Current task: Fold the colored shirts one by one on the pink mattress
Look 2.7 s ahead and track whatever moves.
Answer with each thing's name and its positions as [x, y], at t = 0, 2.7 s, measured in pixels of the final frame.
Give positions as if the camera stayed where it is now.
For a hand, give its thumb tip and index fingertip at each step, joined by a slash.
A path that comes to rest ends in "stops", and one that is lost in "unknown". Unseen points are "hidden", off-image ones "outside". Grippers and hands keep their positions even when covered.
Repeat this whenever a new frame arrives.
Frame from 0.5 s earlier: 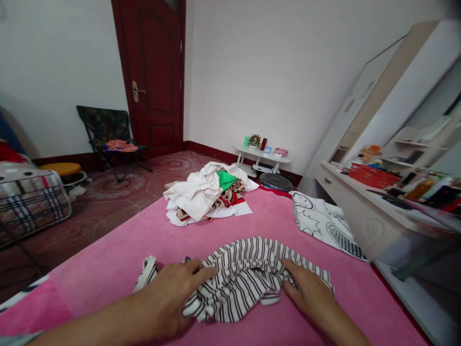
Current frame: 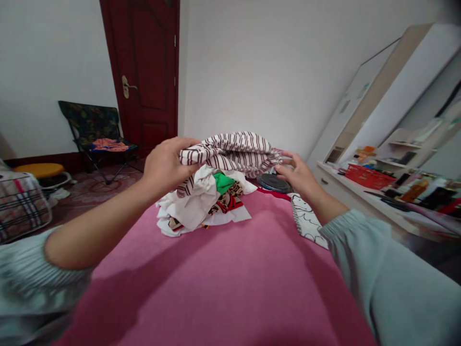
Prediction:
white shirt with dark brown stripes: [232, 151] [226, 187]
white shirt with black geometric print: [308, 221] [314, 291]
right hand: [277, 170]/[279, 160] outside

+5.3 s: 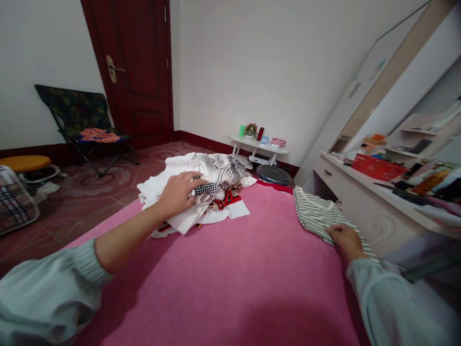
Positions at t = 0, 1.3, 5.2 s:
white shirt with green stripes: [324, 217] outside [292, 286]
right hand: [326, 229]/[329, 233] [301, 282]/[304, 266] unknown

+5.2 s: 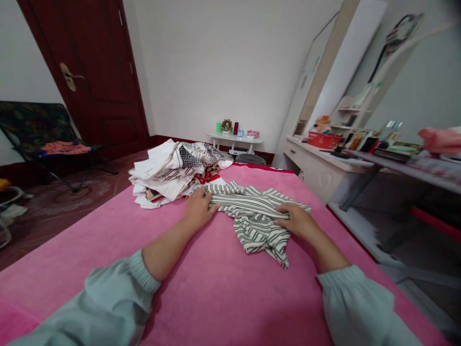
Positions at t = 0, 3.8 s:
white shirt with green stripes: [256, 213] [234, 240]
left hand: [220, 204]/[216, 195] [230, 197]/[225, 201]

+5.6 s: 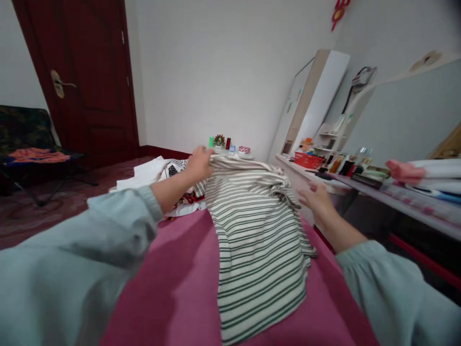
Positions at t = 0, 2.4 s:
white shirt with green stripes: [256, 235] [245, 253]
left hand: [212, 167]/[214, 153] [214, 243]/[221, 231]

